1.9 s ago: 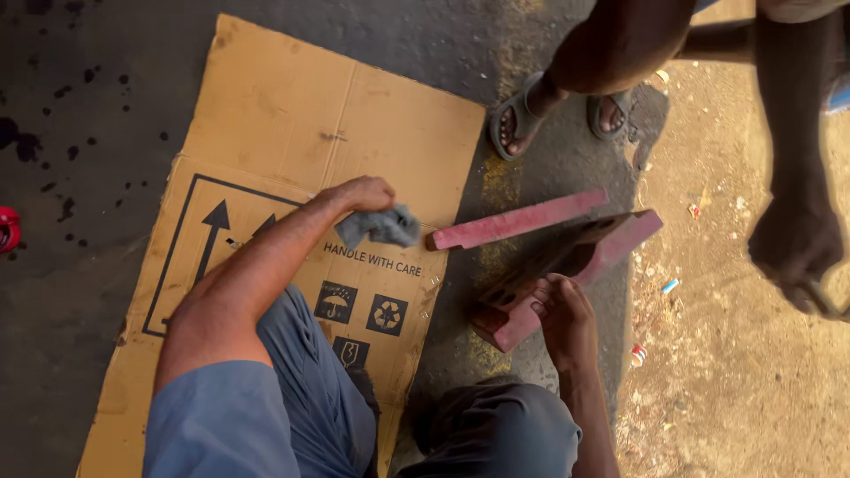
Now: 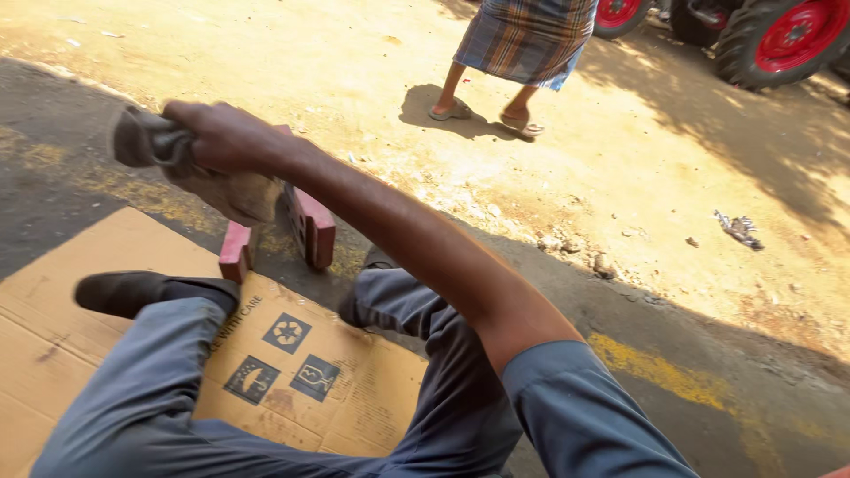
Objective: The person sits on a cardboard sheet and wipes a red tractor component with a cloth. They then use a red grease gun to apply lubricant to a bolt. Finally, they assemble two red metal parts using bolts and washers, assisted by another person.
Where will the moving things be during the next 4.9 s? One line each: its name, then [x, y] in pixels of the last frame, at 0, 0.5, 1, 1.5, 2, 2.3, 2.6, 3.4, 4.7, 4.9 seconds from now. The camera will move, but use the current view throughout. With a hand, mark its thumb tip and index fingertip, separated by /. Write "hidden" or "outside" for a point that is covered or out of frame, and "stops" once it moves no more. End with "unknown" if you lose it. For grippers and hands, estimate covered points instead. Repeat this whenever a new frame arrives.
grey cloth rag: [199, 170] [131, 103] [260, 160] [159, 288] outside outside outside outside outside outside
right hand: [190, 138]/[164, 130] [134, 96]/[125, 102] [231, 130]/[149, 120] [91, 275]/[39, 304] outside outside outside outside outside outside

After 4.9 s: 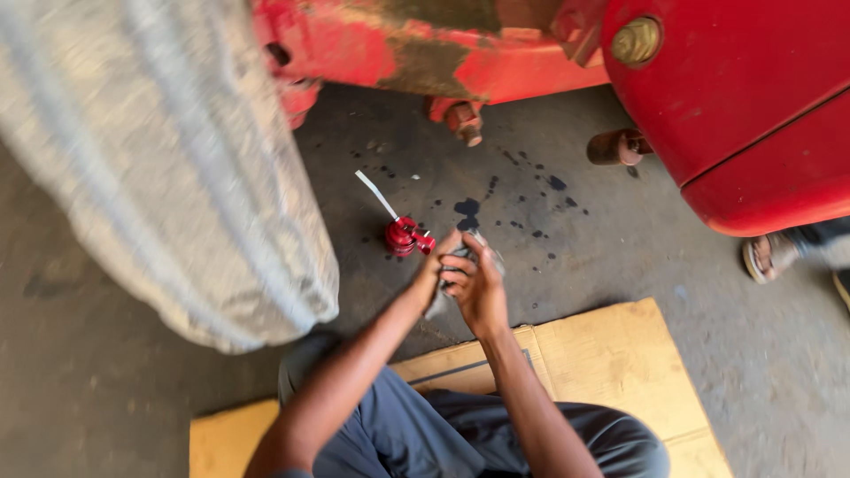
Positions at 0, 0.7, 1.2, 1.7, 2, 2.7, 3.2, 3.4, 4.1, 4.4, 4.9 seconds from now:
grey cloth rag: [458, 270] [459, 288] [460, 301] [485, 280] [467, 280] [510, 326] [462, 323] [507, 308] [455, 271] [480, 312] [457, 354]
left hand: [455, 242]/[459, 246] [436, 238]/[439, 222] [459, 266]/[474, 256] [494, 265]/[494, 251] [458, 250]/[460, 236] [523, 361]/[527, 327] [484, 271]/[502, 282] [506, 281]/[514, 261] [450, 248]/[459, 249] [490, 279]/[498, 280] [482, 312]/[487, 316]
right hand: [488, 250]/[469, 237] [441, 224]/[439, 213] [465, 234]/[477, 217] [485, 270]/[514, 242] [486, 298]/[493, 246] [479, 305]/[499, 265] [470, 301]/[464, 302] [528, 250]/[511, 260] [503, 269]/[488, 265] [488, 286]/[496, 274] [469, 320]/[464, 303]

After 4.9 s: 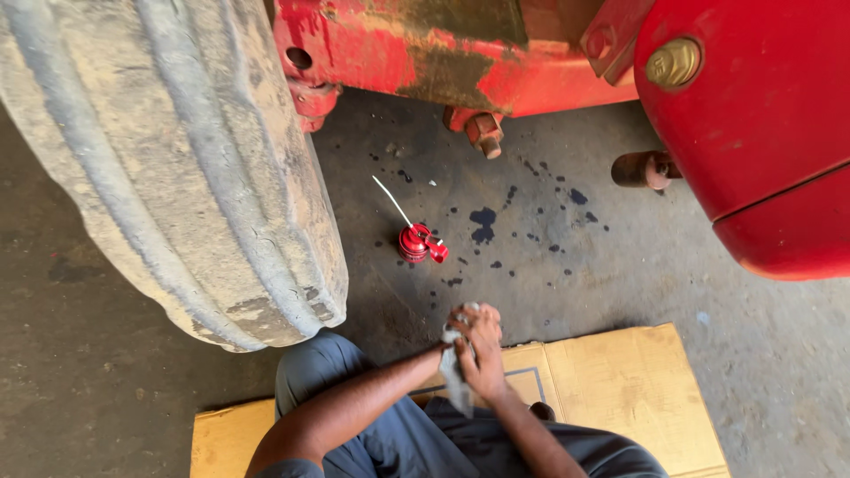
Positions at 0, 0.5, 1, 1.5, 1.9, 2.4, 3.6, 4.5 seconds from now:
grey cloth rag: [457, 369] [481, 350] [513, 333] [520, 320] [543, 308] [505, 317] [397, 261] [396, 240]
red oil can with white spout: [418, 243] [418, 243] [418, 243] [418, 243] [418, 243] [418, 243] [418, 236] [453, 225]
left hand: [487, 327]/[492, 330] [492, 348]/[495, 346] [488, 300]/[492, 290] [455, 243]/[491, 242] [498, 298]/[504, 255] [502, 347]/[510, 333] [419, 223]/[420, 221] [405, 207]/[412, 203]
right hand: [471, 337]/[466, 319] [508, 326]/[500, 314] [542, 313]/[531, 308] [548, 301]/[537, 299] [567, 289]/[556, 279] [514, 293]/[513, 279] [458, 248]/[460, 246] [458, 213]/[446, 216]

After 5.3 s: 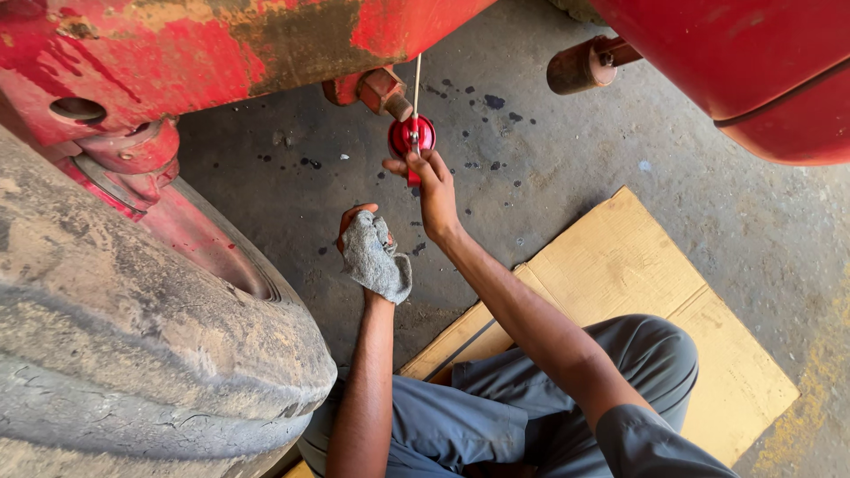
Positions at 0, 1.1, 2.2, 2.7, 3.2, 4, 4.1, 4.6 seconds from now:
grey cloth rag: [375, 256] [378, 259] [382, 259] [391, 257] [392, 254] [393, 255] stops
red oil can with white spout: [412, 139] [428, 138] [459, 215] [501, 88] [505, 84] [492, 83] [500, 74] [515, 58]
left hand: [367, 216]/[373, 208] [371, 219]/[377, 211] [379, 219]/[383, 216] [387, 218]/[394, 212] stops
right hand: [416, 155]/[407, 155] [429, 152]/[421, 149] [486, 194]/[461, 196] [524, 58]/[511, 78] [512, 63]/[504, 69] [498, 91]/[491, 85] [506, 80]/[502, 72] [520, 51]/[514, 48]

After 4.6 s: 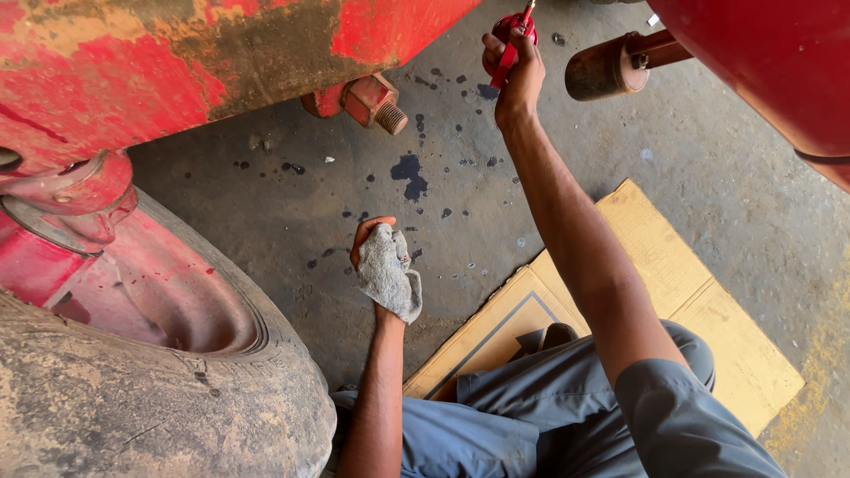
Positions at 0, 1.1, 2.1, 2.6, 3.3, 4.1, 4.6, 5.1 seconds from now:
grey cloth rag: [389, 272] [387, 269] [388, 269] [386, 269] [386, 271] [421, 310] [579, 411] [470, 325]
red oil can with white spout: [513, 40] [530, 42] [532, 37] [502, 67] [472, 175] [494, 367] outside outside
left hand: [383, 225]/[392, 220] [383, 225]/[393, 221] [380, 226]/[390, 220] [379, 226]/[388, 221] [383, 226]/[388, 222] [433, 270]/[431, 268] [560, 360]/[555, 348] [468, 295]/[462, 286]
right hand: [519, 33]/[512, 29] [532, 38]/[524, 34] [526, 51]/[523, 35] [503, 68]/[496, 59] [503, 185]/[486, 179] [481, 285]/[481, 280] [498, 224]/[492, 223] [534, 328]/[486, 317]

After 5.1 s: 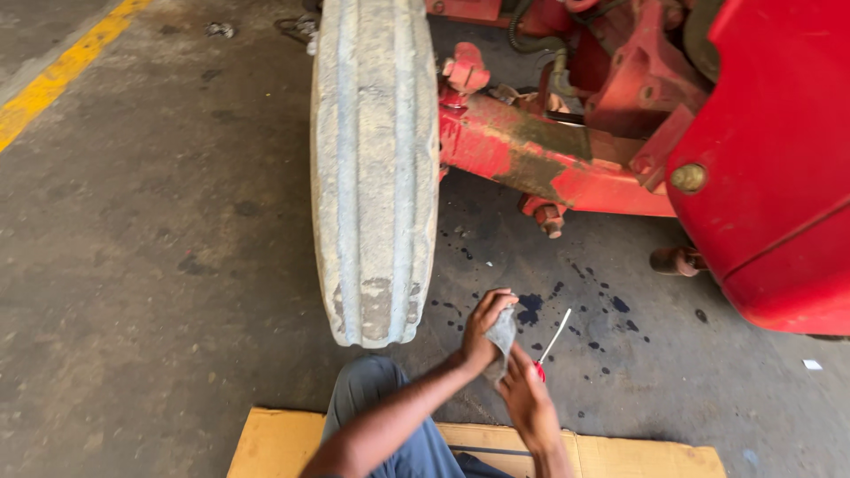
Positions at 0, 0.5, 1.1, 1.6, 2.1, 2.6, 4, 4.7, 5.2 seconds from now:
grey cloth rag: [502, 335] [466, 360] [447, 388] [477, 353] [548, 381] [565, 368] [558, 348] [534, 350] [533, 353]
red oil can with white spout: [537, 372] [514, 354] [462, 274] [462, 283] stops
left hand: [513, 318]/[516, 302] [481, 335]/[475, 333] [476, 373]/[474, 369] [493, 320]/[491, 325] [532, 401]/[542, 383] [530, 373]/[556, 347] [531, 343]/[540, 322] [526, 363]/[539, 334] [530, 347]/[536, 322]
right hand: [539, 368]/[511, 352] [504, 375]/[526, 373] [474, 302]/[484, 281] [506, 339]/[495, 340] [556, 368]/[552, 361] [586, 362]/[576, 353] [568, 353]/[565, 357] [535, 366]/[534, 360] [531, 373]/[528, 364]

